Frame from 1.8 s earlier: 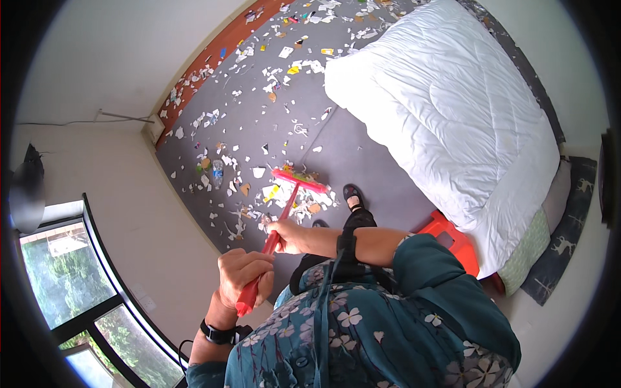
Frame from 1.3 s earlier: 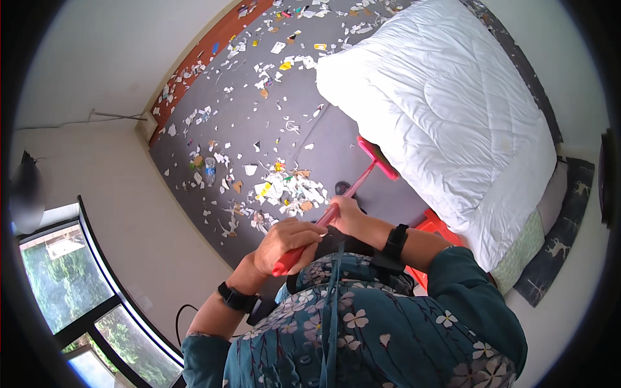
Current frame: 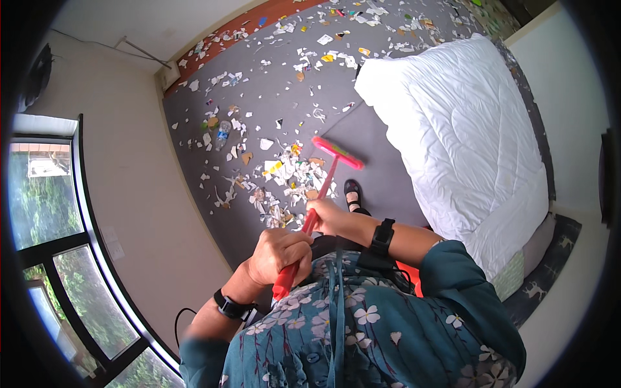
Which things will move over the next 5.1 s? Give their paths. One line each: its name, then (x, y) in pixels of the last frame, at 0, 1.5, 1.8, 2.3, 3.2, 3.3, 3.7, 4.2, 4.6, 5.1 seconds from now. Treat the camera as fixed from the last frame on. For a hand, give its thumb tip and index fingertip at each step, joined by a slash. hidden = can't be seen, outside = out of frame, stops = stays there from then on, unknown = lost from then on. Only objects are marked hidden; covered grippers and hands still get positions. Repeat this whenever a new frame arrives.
red broom: (325, 186) (289, 223) (330, 225) (290, 242) (324, 254) (338, 250) (319, 251) (307, 244) (277, 268) (298, 249)
pile of paper scraps and wrappers: (290, 179) (263, 200) (251, 211) (279, 200) (275, 200) (275, 196) (275, 196) (275, 196) (264, 208) (261, 222)
left hand: (304, 253)/(303, 254) (268, 298)/(271, 298) (303, 283)/(301, 283) (308, 319)/(299, 323) (334, 330)/(334, 330) (332, 327)/(334, 326) (308, 315)/(311, 313) (289, 308)/(290, 310) (277, 325)/(275, 328) (282, 307)/(283, 310)
right hand: (304, 204)/(306, 206) (280, 241)/(283, 245) (317, 240)/(318, 239) (277, 257)/(282, 260) (305, 270)/(309, 272) (314, 266)/(318, 268) (300, 264)/(302, 264) (295, 252)/(298, 254) (274, 278)/(276, 279) (288, 255)/(291, 256)

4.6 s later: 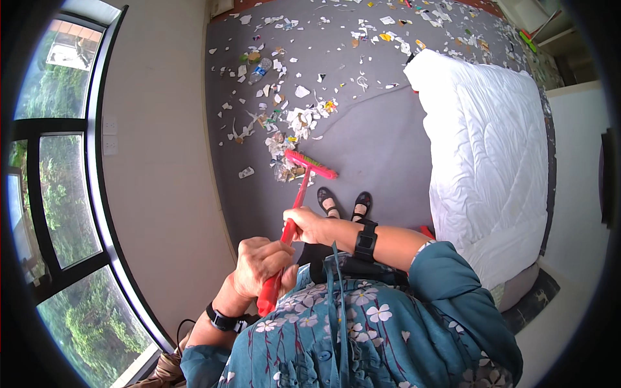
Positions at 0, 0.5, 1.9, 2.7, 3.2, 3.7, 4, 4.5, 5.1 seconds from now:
red broom: (300, 197) (327, 184) (325, 181) (327, 201) (318, 202) (304, 220) (330, 230) (342, 145) (338, 142)
pile of paper scraps and wrappers: (290, 143) (295, 143) (295, 143) (295, 143) (295, 143) (295, 143) (295, 143) (271, 109) (284, 65)
left hand: (289, 259)/(286, 263) (298, 240)/(298, 243) (290, 242)/(296, 243) (298, 260)/(303, 262) (299, 227)/(305, 220) (303, 212)/(302, 217) (326, 219)/(326, 222) (340, 146)/(344, 149) (351, 141)/(356, 143)
right hand: (283, 215)/(286, 216) (304, 195)/(307, 197) (301, 199)/(304, 200) (303, 217)/(307, 217) (311, 220)/(313, 226) (354, 272)/(337, 252) (357, 258)/(356, 247) (370, 143)/(367, 136) (389, 95)/(386, 91)

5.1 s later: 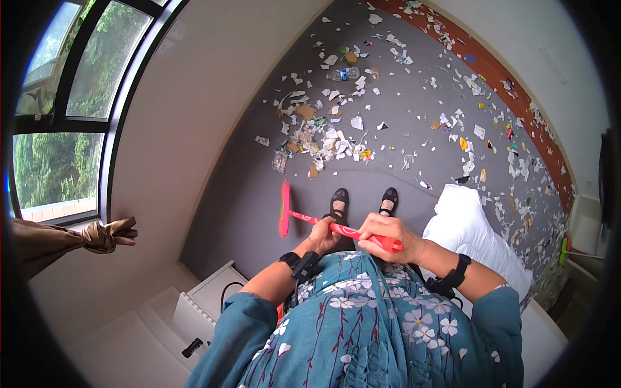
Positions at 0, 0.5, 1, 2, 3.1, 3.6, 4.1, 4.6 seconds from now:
red broom: (313, 220) (390, 180) (345, 222) (371, 216) (332, 200) (305, 170) (280, 179) (285, 154)
pile of paper scraps and wrappers: (320, 141) (356, 136) (347, 144) (329, 156) (335, 140) (301, 133) (288, 128) (273, 127)
left hand: (335, 215)/(336, 220) (396, 185)/(396, 191) (365, 215)/(368, 222) (396, 216)/(397, 223) (343, 191)/(351, 196) (324, 165)/(330, 169) (310, 173)/(318, 178) (317, 151)/(331, 155)
right hand: (363, 244)/(365, 239) (435, 249)/(444, 246) (404, 247)/(406, 245) (434, 279)/(437, 275) (382, 217)/(381, 213) (343, 186)/(342, 181) (318, 184)/(315, 180) (323, 146)/(320, 147)

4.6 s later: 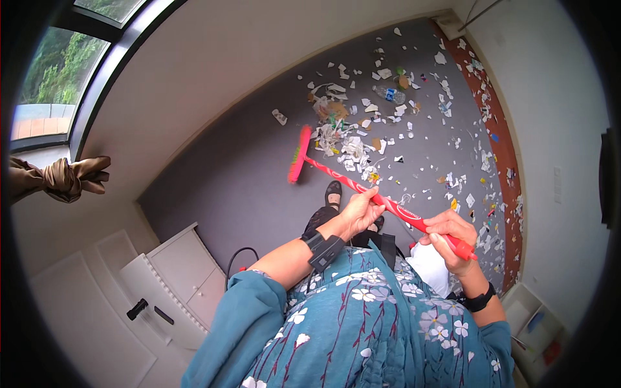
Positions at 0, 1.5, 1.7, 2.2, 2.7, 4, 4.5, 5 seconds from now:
red broom: (355, 186) (447, 216) (423, 213) (435, 223) (425, 222) (434, 236) (400, 215) (397, 191)
pile of paper scraps and wrappers: (343, 142) (411, 158) (419, 162) (425, 165) (388, 127) stops
left hand: (371, 185)/(382, 196) (444, 219)/(442, 229) (423, 213)/(424, 228) (430, 227)/(428, 236) (422, 230)/(420, 238) (432, 251)/(429, 258) (402, 219)/(402, 228) (398, 189)/(400, 201)
right hand: (432, 233)/(428, 232) (464, 289)/(470, 287) (455, 285)/(460, 282) (444, 285)/(452, 283) (442, 292)/(448, 289) (453, 298)/(456, 296) (436, 276)/(441, 273) (429, 244)/(433, 241)

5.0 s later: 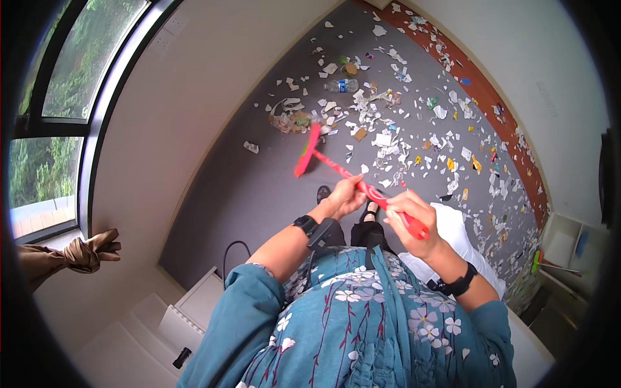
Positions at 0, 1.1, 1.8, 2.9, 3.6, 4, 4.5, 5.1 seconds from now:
red broom: (346, 175) (408, 200) (413, 219) (463, 191) (310, 180) (256, 167) (273, 127) (286, 131)
pile of paper scraps and wrappers: (354, 116) (354, 116) (354, 116) (354, 116) (354, 116) (354, 116) (274, 82) (294, 73)
left hand: (360, 172)/(366, 183) (425, 210)/(426, 224) (426, 236)/(424, 247) (452, 194)/(453, 206) (320, 176)/(328, 181) (276, 161)/(281, 165) (301, 132)/(307, 140) (309, 133)/(318, 139)
right hand: (386, 215)/(388, 211) (445, 263)/(446, 263) (455, 276)/(454, 278) (476, 242)/(482, 241) (366, 203)/(361, 193) (289, 175)/(285, 166) (303, 168)/(292, 151) (318, 136)/(317, 130)

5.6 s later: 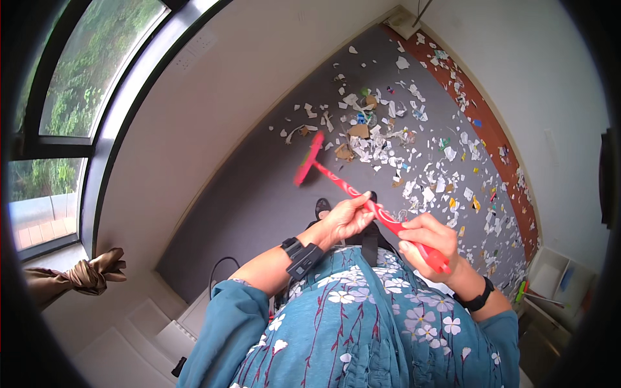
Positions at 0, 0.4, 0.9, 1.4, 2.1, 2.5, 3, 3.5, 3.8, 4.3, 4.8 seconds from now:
red broom: (350, 191) (356, 189) (376, 196) (332, 206) (357, 206) (410, 206) (389, 202) (385, 208) (419, 218) (400, 213) (443, 210)
pile of paper scraps and wrappers: (371, 144) (384, 143) (389, 140) (389, 144) (389, 144) (409, 141) (413, 138) (413, 138) (413, 138) (413, 138) (425, 134)
plastic water bottle with blue label: (362, 117) (376, 104) stops
left hand: (364, 191)/(373, 202) (369, 188)/(376, 200) (385, 202)/(391, 213) (344, 206)/(350, 216) (370, 206)/(377, 218) (411, 209)/(414, 223) (390, 204)/(395, 216) (391, 215)/(395, 226) (415, 225)/(416, 236) (402, 223)/(402, 235) (439, 221)/(437, 231)
right hand: (401, 245)/(403, 235) (401, 230)/(403, 225) (419, 261)/(424, 251) (376, 246)/(377, 241) (405, 252)/(407, 245) (430, 274)/(437, 265) (425, 253)/(430, 246) (435, 262)/(437, 256) (444, 275)/(449, 269) (444, 266)/(447, 261) (469, 271)/(476, 263)

